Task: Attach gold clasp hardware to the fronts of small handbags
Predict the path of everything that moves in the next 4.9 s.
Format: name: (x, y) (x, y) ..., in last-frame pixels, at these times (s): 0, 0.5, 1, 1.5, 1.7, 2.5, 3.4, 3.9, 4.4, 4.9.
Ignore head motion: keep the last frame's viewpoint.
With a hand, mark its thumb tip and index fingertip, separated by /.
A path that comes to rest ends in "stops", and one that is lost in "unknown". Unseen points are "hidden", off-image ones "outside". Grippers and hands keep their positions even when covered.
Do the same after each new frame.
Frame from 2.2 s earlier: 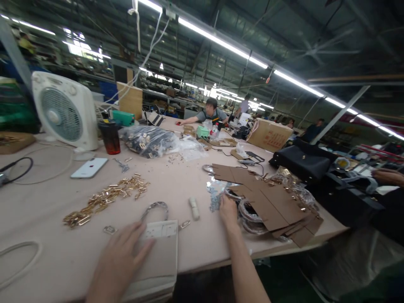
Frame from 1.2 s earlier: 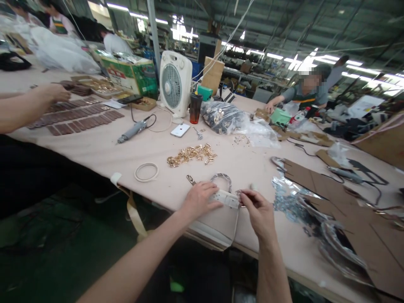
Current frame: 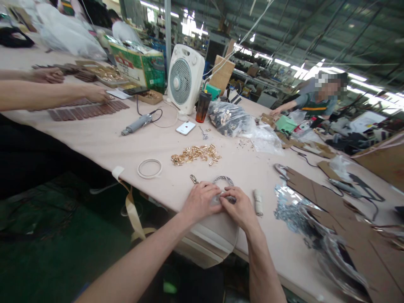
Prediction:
small beige handbag: (211, 231) (213, 224) (211, 227) (211, 225) (209, 228) (214, 219) (218, 217) (218, 215) (218, 216) (215, 221)
small silver metal plate: hidden hidden hidden hidden hidden hidden hidden hidden (270, 196) (280, 203)
left hand: (223, 206)/(222, 192) (225, 207)/(223, 193) (224, 207)/(223, 193) (223, 206)/(223, 193) (222, 205)/(223, 192) (237, 212)/(243, 206) (243, 212)/(244, 205) (242, 213)/(244, 205) (241, 211)/(244, 205) (242, 216)/(242, 206)
right hand: (223, 198)/(221, 198) (224, 198)/(222, 198) (225, 199)/(221, 200) (223, 197)/(219, 197) (222, 197)/(218, 197) (270, 222)/(265, 217) (298, 205)/(294, 198) (279, 194)/(280, 191) (278, 199)/(273, 198) (282, 203)/(282, 203)

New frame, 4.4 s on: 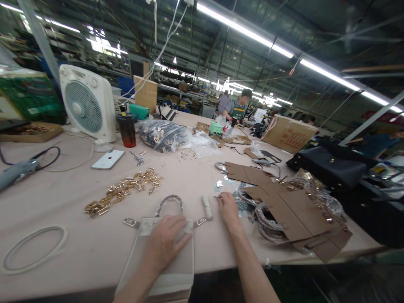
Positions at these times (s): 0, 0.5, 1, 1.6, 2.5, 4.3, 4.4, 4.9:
small beige handbag: (162, 257) (160, 265) (160, 266) (160, 266) (160, 259) (158, 271) (159, 270) (153, 276)
small silver metal plate: (216, 197) (223, 199) (223, 201) (184, 226) (185, 231) stops
small silver metal plate: hidden hidden hidden hidden hidden (229, 198) (224, 197) (160, 215)
left hand: (188, 233)/(188, 224) (189, 237)/(187, 226) (190, 239)/(186, 225) (188, 237)/(186, 226) (188, 234)/(188, 223) (149, 245)/(148, 229) (147, 245)/(149, 230) (149, 241)/(149, 234)
right hand: (220, 198)/(218, 198) (223, 200)/(225, 199) (219, 203)/(220, 201) (187, 228)/(186, 228) (210, 209)/(209, 206) (224, 200)/(228, 195) (220, 199)/(225, 194) (157, 219)/(160, 213)

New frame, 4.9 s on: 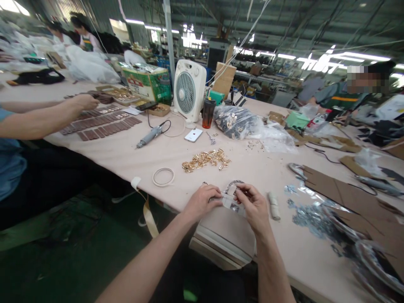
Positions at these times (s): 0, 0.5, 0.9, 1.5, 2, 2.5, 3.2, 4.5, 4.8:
white wrapped hand tool: (273, 205) (273, 205) (273, 205) (273, 205) (275, 204) (277, 202) (269, 203) (265, 212) (266, 219)
small silver metal plate: (237, 189) (228, 191) (217, 198) (216, 199) (220, 198) stops
left hand: (224, 204)/(224, 199) (226, 214)/(223, 193) (226, 211)/(222, 194) (224, 209)/(223, 194) (226, 207)/(223, 191) (228, 211)/(239, 204) (251, 228)/(254, 218) (256, 229)/(253, 207) (256, 229)/(252, 208)
right hand: (238, 191)/(238, 188) (229, 192)/(228, 191) (221, 197)/(219, 197) (220, 197)/(219, 195) (271, 199)/(270, 193) (272, 199)/(277, 195) (279, 191)/(274, 194) (273, 206)/(268, 212) (284, 214)/(273, 222)

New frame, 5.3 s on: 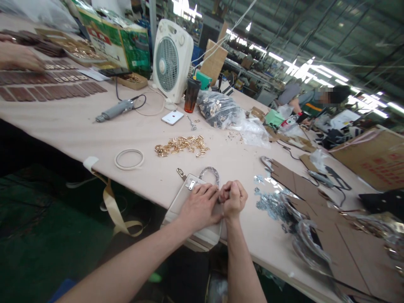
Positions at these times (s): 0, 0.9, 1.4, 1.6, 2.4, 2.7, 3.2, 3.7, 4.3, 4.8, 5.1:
white wrapped hand tool: (227, 195) (228, 197) (225, 186) (224, 184) (218, 181) (214, 182) (218, 184) (214, 187) (210, 198) (210, 179) (208, 178)
left hand: (223, 214)/(222, 194) (218, 211)/(219, 190) (210, 205)/(209, 190) (206, 198)/(209, 191) (205, 196)/(206, 190) (206, 195)/(206, 190) (205, 194)/(206, 189) (203, 194)/(205, 190) stops
right hand: (235, 184)/(228, 193) (240, 184)/(234, 194) (238, 169)/(230, 177) (235, 167)/(229, 175) (226, 164)/(222, 172) (221, 166)/(217, 176) (223, 176)/(220, 184) (219, 176)/(214, 186) (208, 193)/(204, 201) (219, 162)/(214, 171) (213, 162)/(209, 172)

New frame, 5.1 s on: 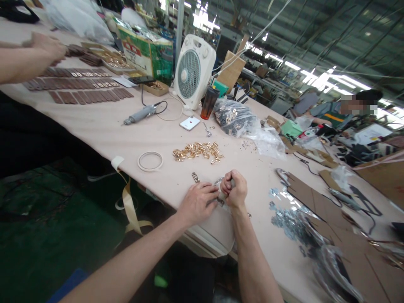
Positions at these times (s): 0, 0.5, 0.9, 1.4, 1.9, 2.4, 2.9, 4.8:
white wrapped hand tool: (228, 188) (220, 197) (243, 210) (231, 209) (249, 207) (238, 206) (231, 196) hidden
left hand: (217, 202)/(222, 198) (218, 205)/(222, 198) (226, 216)/(224, 195) (222, 212)/(226, 196) (226, 210)/(225, 193) (226, 208)/(226, 193) (225, 208)/(224, 196) (223, 213)/(226, 197)
right hand: (234, 172)/(228, 181) (216, 192)/(215, 203) (258, 202)/(247, 212) (235, 204)/(227, 214) (264, 200)/(254, 208) (243, 198)/(234, 208) (240, 183)/(230, 192) unknown

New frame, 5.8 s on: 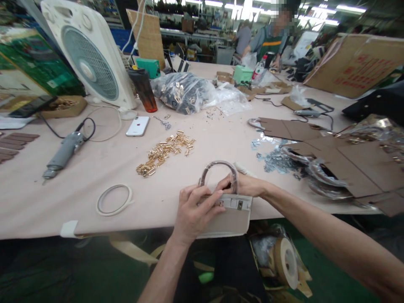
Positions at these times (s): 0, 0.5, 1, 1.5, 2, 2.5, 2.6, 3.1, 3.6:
white wrapped hand tool: (242, 170) (242, 170) (242, 170) (242, 170) (242, 170) (253, 162) (252, 160) (223, 183) (215, 189)
left hand: (220, 207)/(221, 193) (222, 207)/(223, 189) (224, 205)/(225, 187) (227, 199)/(228, 183) (227, 197)/(227, 183) (228, 198)/(225, 183) (228, 198)/(224, 183) (229, 199)/(224, 184) (229, 199)/(222, 187)
right hand: (218, 196)/(216, 201) (223, 199)/(224, 203) (226, 195)/(227, 199) (236, 192)/(225, 186) (235, 176)/(233, 177) (247, 163)/(250, 154) (250, 161)/(251, 153) (233, 161)/(233, 167) (228, 168)/(230, 184)

